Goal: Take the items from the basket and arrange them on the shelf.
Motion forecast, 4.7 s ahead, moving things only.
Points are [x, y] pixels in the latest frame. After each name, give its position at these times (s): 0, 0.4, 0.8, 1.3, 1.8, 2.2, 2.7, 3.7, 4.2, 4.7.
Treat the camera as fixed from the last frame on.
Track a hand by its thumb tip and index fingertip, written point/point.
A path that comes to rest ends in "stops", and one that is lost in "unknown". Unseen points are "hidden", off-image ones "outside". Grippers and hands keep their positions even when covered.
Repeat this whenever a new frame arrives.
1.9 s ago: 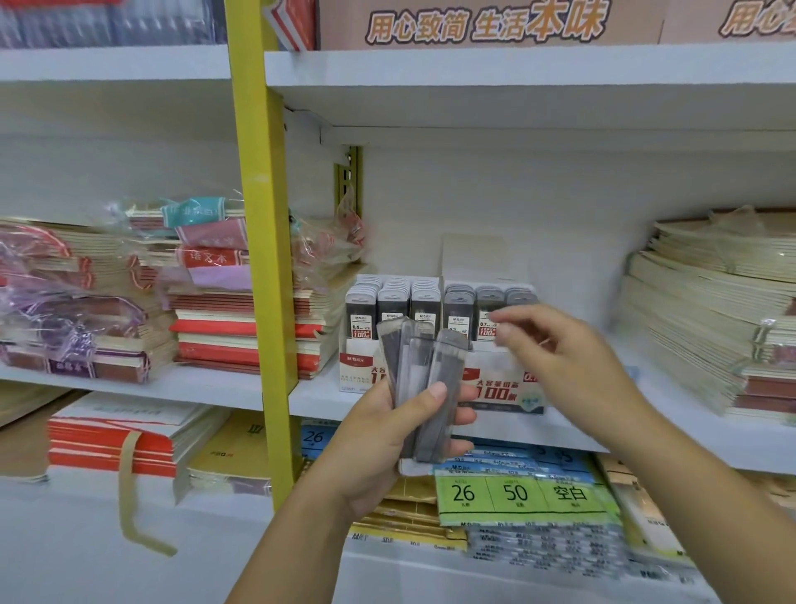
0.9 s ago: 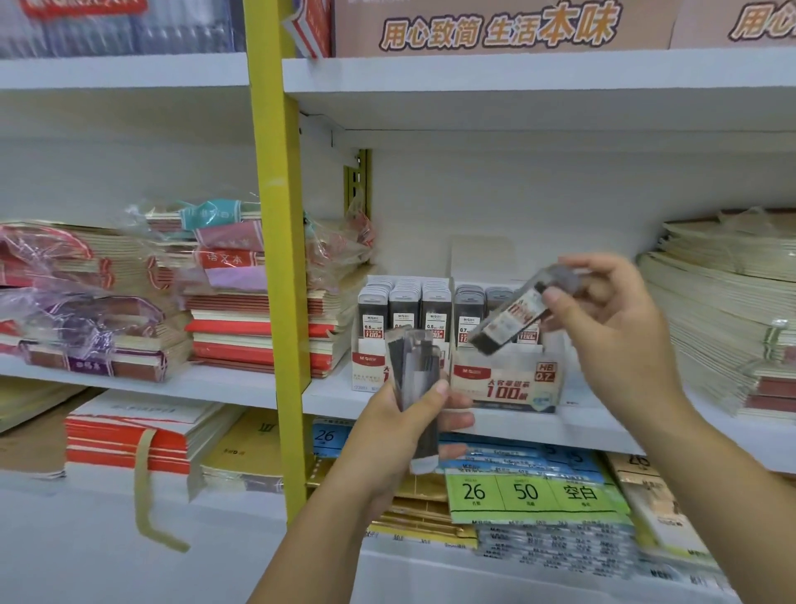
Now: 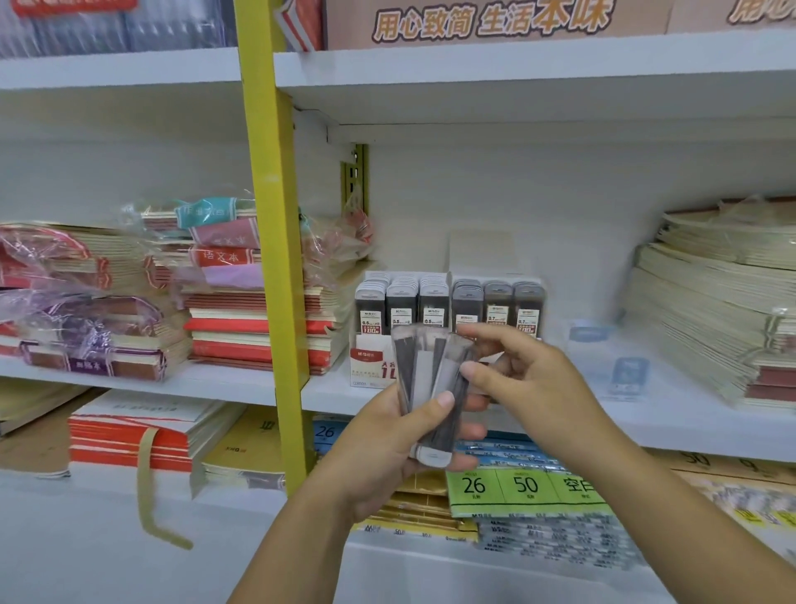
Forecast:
first bunch of pencil lead cases: [418, 380] [437, 385] [393, 363] [349, 363] [335, 356] [335, 356] [307, 368] [310, 357] [311, 360] [319, 360]
white-capped pencil lead case: [445, 399] [476, 414] [467, 408] [470, 314] [429, 315] stops
white-capped pencil lead case: hidden hidden hidden hidden hidden [366, 364] [407, 369] [363, 299] [363, 298] [369, 324]
left hand: [455, 392]/[470, 373] [484, 411]/[474, 393] [435, 376]/[434, 378] [364, 361]/[374, 355] [346, 356]/[361, 349] [363, 356]/[378, 347] [365, 394]/[362, 353] [323, 358]/[329, 350] [318, 360]/[330, 351] [325, 361]/[337, 350]
right hand: [459, 365]/[450, 326] [493, 375]/[500, 360] [476, 416]/[462, 369] [467, 313]/[489, 259] [427, 296]/[430, 282] [404, 306]/[391, 276] [423, 371]/[418, 335] [363, 291]/[361, 262] [360, 285]/[358, 258] [365, 302]/[363, 278]

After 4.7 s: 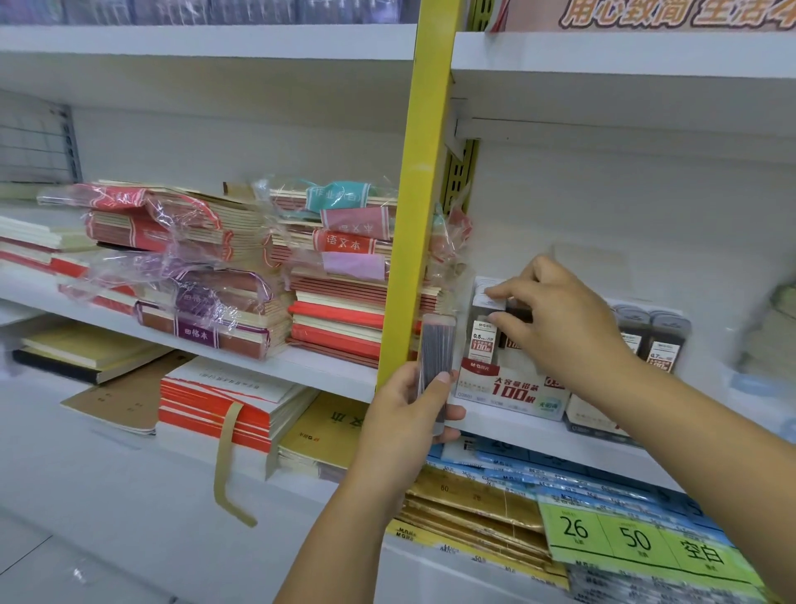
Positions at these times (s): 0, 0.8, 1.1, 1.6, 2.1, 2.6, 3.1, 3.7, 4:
grey-capped pencil lead case: hidden [574, 450] [607, 485] [640, 333] [607, 349] hidden hidden hidden hidden
left hand: [443, 367]/[454, 357] [546, 441]/[528, 415] [584, 442]/[582, 410] [566, 414]/[552, 351] [551, 426]/[554, 370] outside outside outside outside
right hand: [487, 309]/[484, 283] [603, 461]/[604, 417] [598, 487]/[589, 393] [641, 316]/[669, 285] [643, 334]/[634, 292] outside outside outside outside

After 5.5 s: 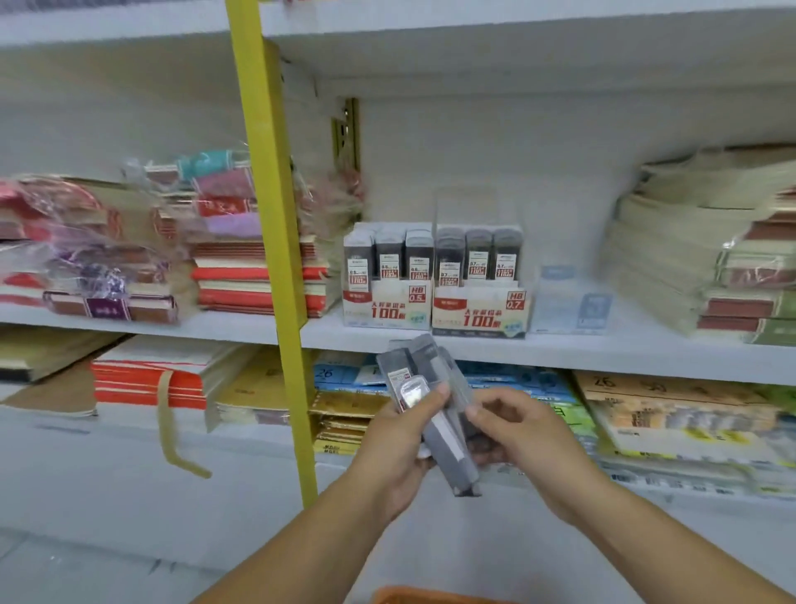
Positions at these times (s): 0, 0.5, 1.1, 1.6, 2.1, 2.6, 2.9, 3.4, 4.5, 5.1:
second bunch of pencil lead cases: [433, 408] [410, 380] [415, 375] [398, 333] [401, 328] [432, 369] [434, 380] [416, 367] [402, 356] [435, 398]
grey-capped pencil lead case: [458, 392] [459, 370] [466, 372] [490, 227] [478, 263] stops
grey-capped pencil lead case: hidden hidden hidden hidden hidden [452, 338] [471, 339] [489, 325] [506, 258] [506, 260]
left hand: [452, 393]/[446, 385] [426, 356]/[420, 347] [432, 347]/[431, 336] [413, 310]/[411, 300] [420, 304]/[429, 298] [461, 346]/[471, 342] [459, 351]/[463, 344] [434, 340]/[434, 332] [418, 330]/[421, 323] [456, 372]/[457, 371]
right hand: [464, 408]/[458, 406] [459, 375]/[465, 378] [465, 367]/[456, 334] [493, 214]/[498, 174] [478, 253]/[466, 233] [453, 310]/[467, 292] [479, 312]/[479, 301] [491, 287]/[481, 275] [487, 244]/[479, 229] [501, 334]/[494, 325]

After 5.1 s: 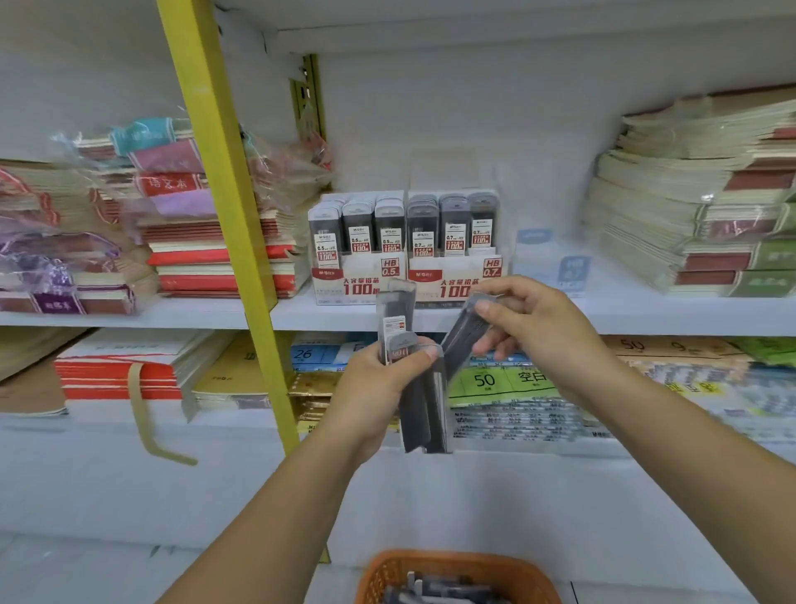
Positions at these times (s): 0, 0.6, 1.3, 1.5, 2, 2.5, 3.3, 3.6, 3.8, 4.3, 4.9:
second bunch of pencil lead cases: [413, 374] [394, 359] [369, 328] [371, 330] [380, 341] [393, 344] [387, 327] [387, 327] [387, 327] [408, 327] [411, 331]
grey-capped pencil lead case: [463, 339] [465, 328] [457, 209] [454, 223] [454, 229] [454, 229] hidden hidden hidden hidden hidden
grey-capped pencil lead case: hidden hidden hidden hidden [420, 369] [450, 334] [472, 182] [454, 222] [454, 231] stops
grey-capped pencil lead case: hidden hidden hidden hidden hidden hidden [402, 351] [404, 348] [404, 348] [433, 349] [462, 330]
left hand: [433, 346]/[434, 344] [412, 334]/[415, 332] [384, 301]/[380, 295] [384, 302]/[380, 297] [408, 313]/[409, 313] [427, 330]/[430, 325] [397, 315]/[413, 309] [399, 313]/[411, 302] [403, 311]/[413, 302] [428, 320]/[444, 317] [437, 342]/[441, 326]
right hand: [477, 303]/[470, 295] [491, 305]/[488, 280] [459, 174]/[441, 160] [452, 191]/[438, 179] [414, 353]/[426, 334] [434, 341]/[428, 310] [481, 174]/[489, 123] [458, 208]/[450, 183] [465, 215]/[455, 193] [457, 309]/[446, 295] [477, 295]/[476, 271]

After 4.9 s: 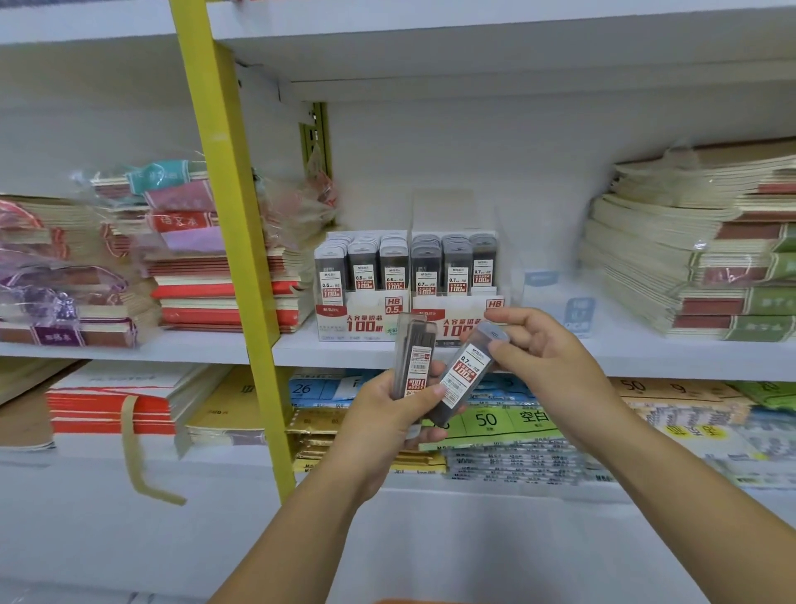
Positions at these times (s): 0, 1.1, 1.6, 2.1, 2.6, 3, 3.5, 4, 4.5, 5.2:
second bunch of pencil lead cases: [414, 371] [412, 351] [391, 340] [391, 338] [296, 339] [276, 344] hidden hidden hidden hidden
grey-capped pencil lead case: [465, 371] [488, 270] [488, 270] [488, 270] [488, 270] [488, 270] [488, 270] [488, 270] [488, 270] hidden
white-capped pencil lead case: hidden [420, 352] [456, 349] [454, 384] [360, 236] [361, 271] stops
grey-capped pencil lead case: hidden hidden hidden hidden hidden hidden [362, 378] [403, 380] [518, 214] [486, 273]
left hand: [440, 383]/[444, 366] [426, 357]/[436, 343] [433, 359]/[430, 344] [413, 337]/[422, 347] [298, 324]/[314, 324] [273, 330]/[291, 339] [368, 386]/[367, 350] [384, 386]/[371, 351] [450, 340]/[432, 280] [439, 445]/[436, 404]
right hand: [481, 337]/[479, 313] [495, 242]/[479, 224] [492, 330]/[479, 313] [454, 391]/[425, 319] [361, 220]/[364, 188] [329, 273]/[321, 243] [389, 343]/[368, 335] [419, 382]/[412, 354] [518, 216]/[528, 165] [519, 335]/[501, 326]

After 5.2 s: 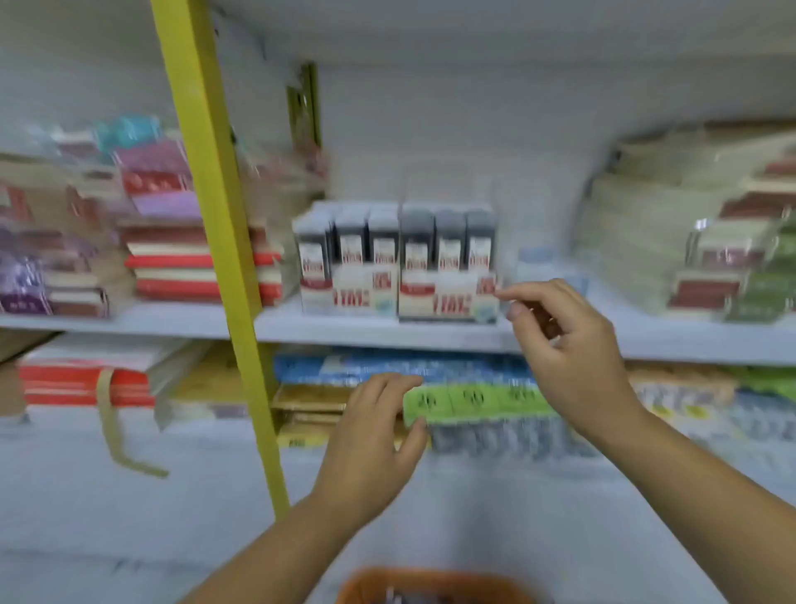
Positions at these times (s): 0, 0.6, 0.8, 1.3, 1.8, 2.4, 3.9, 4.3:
third bunch of pencil lead cases: hidden outside outside outside outside outside [361, 399] [371, 387]
small handful of pencil lead cases: hidden outside outside outside outside outside [414, 406] [415, 384]
left hand: [425, 416]/[422, 375] outside outside outside outside outside [378, 370]/[381, 369] [377, 357]/[376, 346]
right hand: [510, 304]/[492, 295] outside outside outside outside outside [417, 395]/[400, 364] [411, 376]/[420, 320]

